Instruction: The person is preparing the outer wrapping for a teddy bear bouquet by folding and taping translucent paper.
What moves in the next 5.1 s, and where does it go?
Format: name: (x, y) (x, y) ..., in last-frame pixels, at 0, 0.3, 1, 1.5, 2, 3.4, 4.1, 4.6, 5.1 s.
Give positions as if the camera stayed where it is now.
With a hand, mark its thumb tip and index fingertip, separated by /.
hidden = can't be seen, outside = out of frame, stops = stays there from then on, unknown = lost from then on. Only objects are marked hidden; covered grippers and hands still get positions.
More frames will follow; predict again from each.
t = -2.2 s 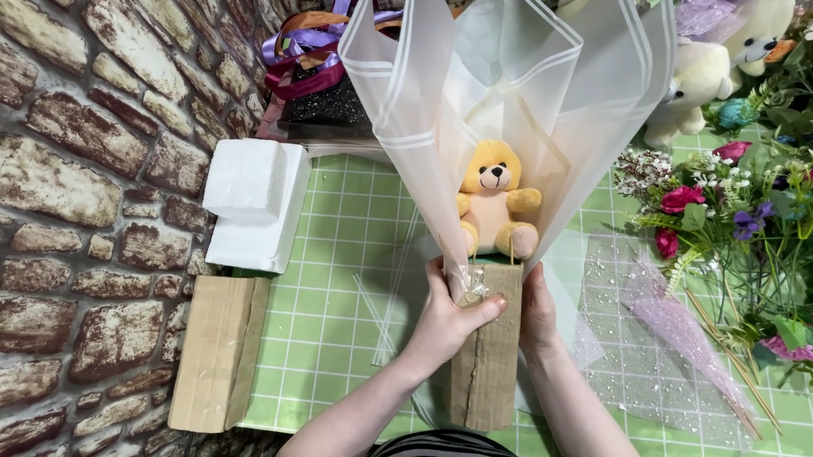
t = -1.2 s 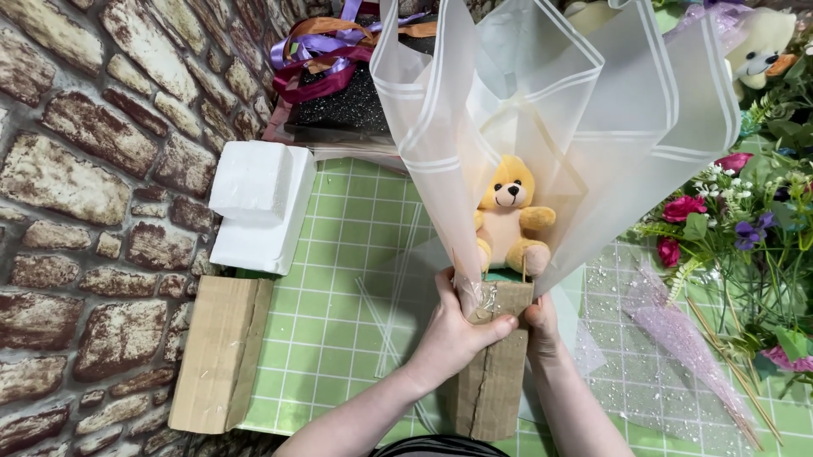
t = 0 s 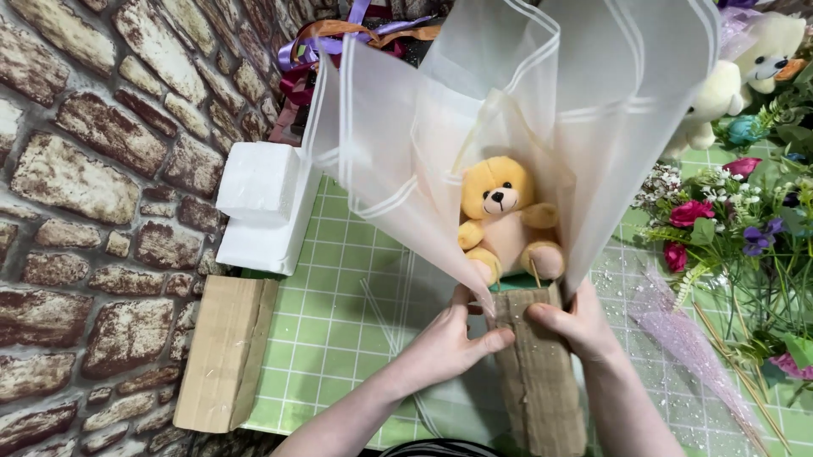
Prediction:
teddy bear bouquet with translucent wrap and cardboard base: (506, 231) (517, 233) (468, 243) (476, 247) (464, 240) (469, 243) (468, 242) (467, 244) (472, 249)
left hand: (512, 334)/(489, 294) (428, 263)/(442, 254) (334, 198)/(327, 196) (421, 218)/(429, 203) (508, 279)/(532, 231) (519, 289)/(547, 243) (530, 294)/(553, 242) (527, 300)/(553, 253) (521, 302)/(546, 256)
right hand: (534, 307)/(536, 259) (550, 296)/(564, 208) (525, 302)/(501, 231) (518, 303)/(503, 230) (550, 272)/(539, 212) (556, 266)/(550, 229) (562, 254)/(562, 243) (566, 259)/(568, 263) (645, 168)/(638, 163)

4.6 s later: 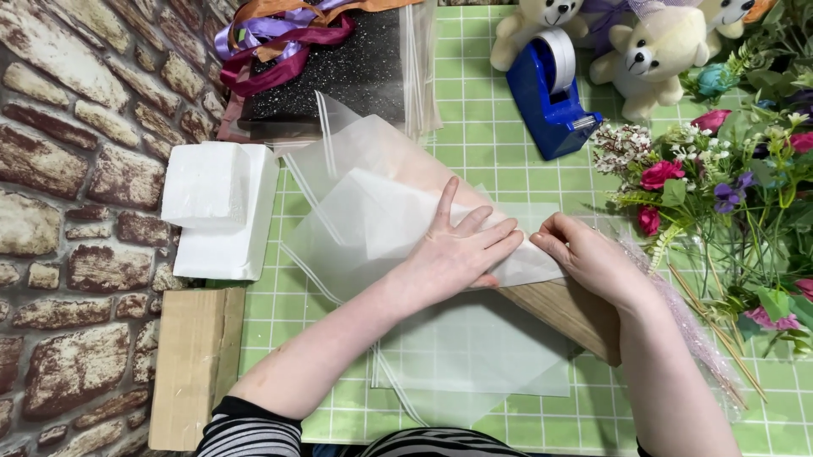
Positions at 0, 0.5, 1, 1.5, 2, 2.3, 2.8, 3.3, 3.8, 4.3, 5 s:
piece of clear tape: hidden hidden hidden (590, 153) (574, 164) (576, 164) (533, 238) (528, 237) (528, 240) hidden hidden
left hand: (498, 284)/(519, 234) (491, 286)/(511, 237) (493, 287)/(517, 237) (494, 286)/(519, 238) (492, 286)/(518, 240) (493, 287)/(517, 241) (492, 289)/(514, 230) (490, 287)/(520, 249) (491, 288)/(515, 253) (494, 287)/(515, 252) (495, 280)/(522, 241)
right hand: (534, 237)/(538, 240) (609, 133)/(602, 128) (578, 93)/(590, 104) (589, 154)/(595, 158) (568, 170)/(573, 169) (588, 174)/(585, 178) (545, 249)/(551, 250) (535, 245)/(541, 244) (527, 247)/(529, 244) (530, 248)/(527, 239) (579, 110)/(580, 112)

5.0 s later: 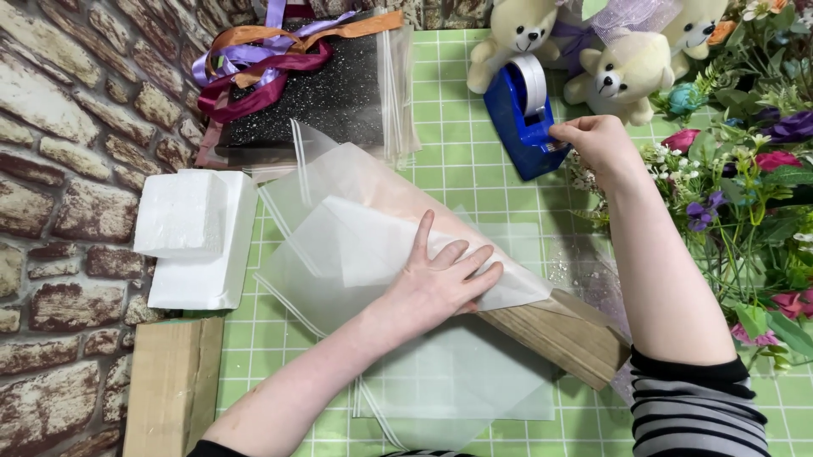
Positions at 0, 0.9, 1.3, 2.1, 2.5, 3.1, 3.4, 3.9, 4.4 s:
piece of clear tape: hidden (558, 166) (556, 178) (487, 310) (479, 314) (480, 308) hidden hidden hidden
left hand: (475, 304)/(500, 265) (480, 299)/(503, 255) (481, 298)/(503, 253) (482, 297)/(500, 255) (483, 289)/(500, 255) (491, 285)/(498, 254) (491, 286)/(500, 254) (489, 289)/(500, 253) (471, 300)/(500, 254)
right hand: (553, 133)/(555, 135) (555, 172)/(557, 174) (555, 185)/(554, 186) (498, 332)/(488, 315) (494, 330)/(484, 310) (493, 333)/(483, 310) (481, 332)/(476, 315) (474, 310)/(472, 314) (475, 303)/(468, 312)

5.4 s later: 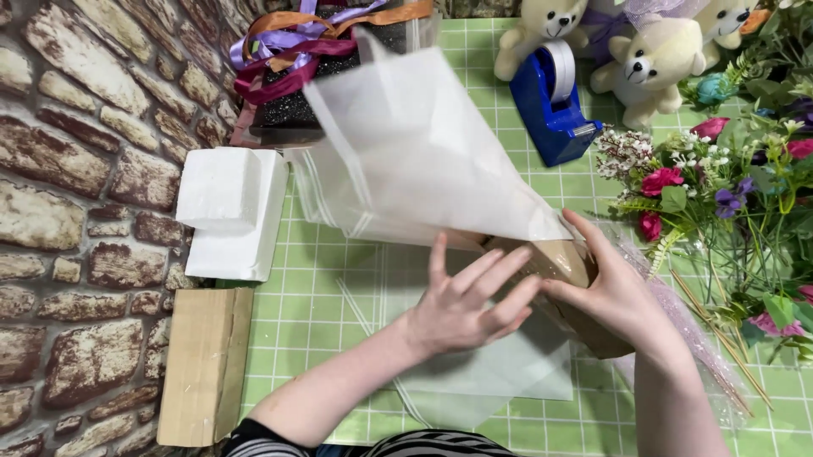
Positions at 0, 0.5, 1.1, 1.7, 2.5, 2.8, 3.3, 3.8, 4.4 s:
teddy bear bouquet with translucent wrap and cardboard base: (464, 197) (461, 189) (439, 242) (425, 255) (416, 258) (420, 256) (433, 250) stops
left hand: (541, 303)/(534, 282) (452, 267)/(390, 200) (396, 313)/(389, 259) (399, 305)/(383, 269) (422, 305)/(391, 274) (422, 305)/(392, 277) (424, 312)/(403, 287) (425, 306)/(415, 286) (424, 299)/(415, 295)
right hand: (543, 283)/(564, 212) (461, 294)/(467, 242) (514, 253)/(547, 207) (486, 223)/(429, 234) (442, 203)/(444, 234) (452, 240)/(429, 252) (478, 232)/(479, 247) (497, 305)/(537, 322) (496, 229)/(477, 238)

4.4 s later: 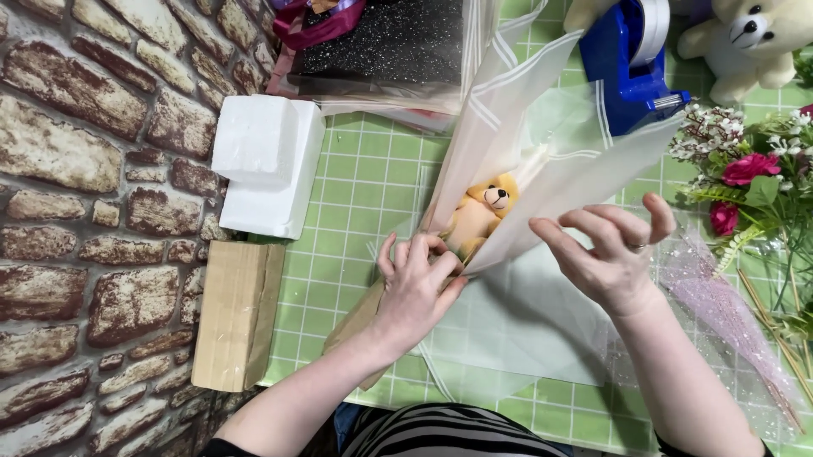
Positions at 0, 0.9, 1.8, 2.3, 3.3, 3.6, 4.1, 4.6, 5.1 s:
left hand: (464, 279)/(454, 274) (456, 273)/(484, 261) (437, 275)/(482, 256) (467, 282)/(472, 263) (462, 296)/(465, 273) (457, 295)/(465, 274) (453, 292)/(465, 275) (459, 293)/(465, 274) (455, 289)/(454, 271)
right hand: (558, 213)/(534, 221) (520, 240)/(522, 241) (639, 140)/(667, 122) (488, 262)/(481, 265) (507, 258)/(505, 254) (516, 253)/(512, 248) (529, 222)/(550, 221) (520, 250)/(535, 244) (475, 256)/(476, 252)

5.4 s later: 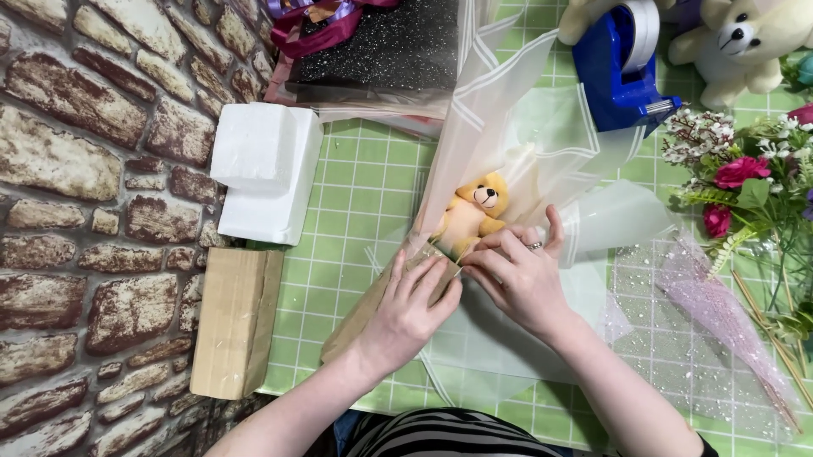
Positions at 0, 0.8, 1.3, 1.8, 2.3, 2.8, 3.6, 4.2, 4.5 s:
left hand: (448, 290)/(454, 281) (448, 291)/(455, 280) (443, 285)/(451, 274) (444, 286)/(447, 268) stops
right hand: (463, 260)/(470, 258) (468, 270)/(466, 270) (467, 262)/(466, 264) (474, 269)/(467, 272) (474, 260)/(463, 262) (479, 245)/(470, 252) (611, 155)/(643, 138) (660, 82)/(657, 95) (669, 77)/(671, 85)

